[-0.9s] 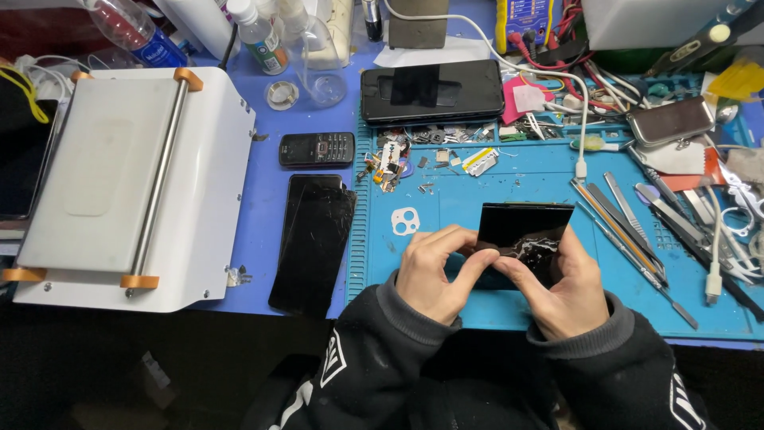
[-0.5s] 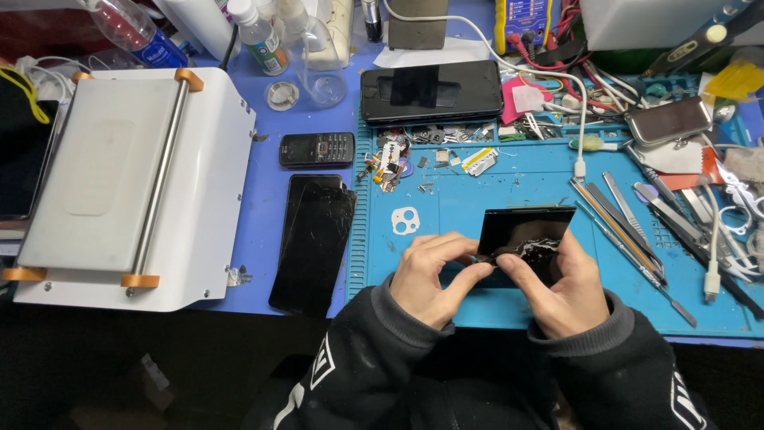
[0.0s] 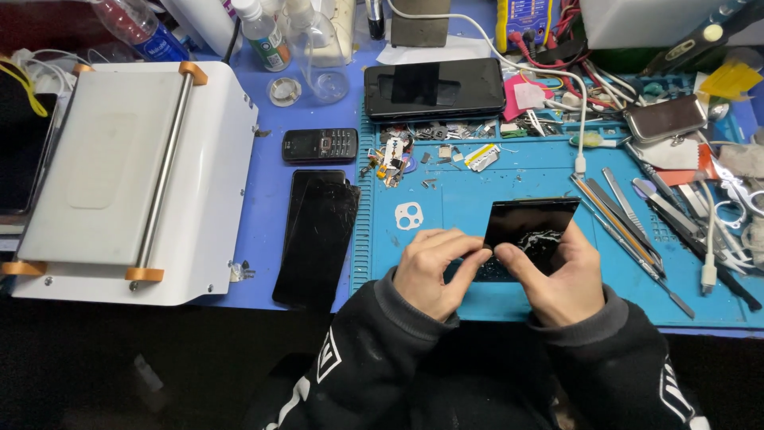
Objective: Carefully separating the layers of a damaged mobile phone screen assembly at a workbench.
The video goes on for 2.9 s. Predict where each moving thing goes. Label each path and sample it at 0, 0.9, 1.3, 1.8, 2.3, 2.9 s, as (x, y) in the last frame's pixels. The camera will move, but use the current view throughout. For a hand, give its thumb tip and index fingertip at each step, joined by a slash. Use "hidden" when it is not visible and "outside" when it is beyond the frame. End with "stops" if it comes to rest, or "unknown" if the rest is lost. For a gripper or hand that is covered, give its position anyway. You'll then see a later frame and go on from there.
right hand: (503, 256)/(515, 219) (498, 244)/(523, 208) (501, 242)/(519, 217) (536, 235)/(539, 208) (533, 236)/(535, 217) (547, 227)/(552, 225)

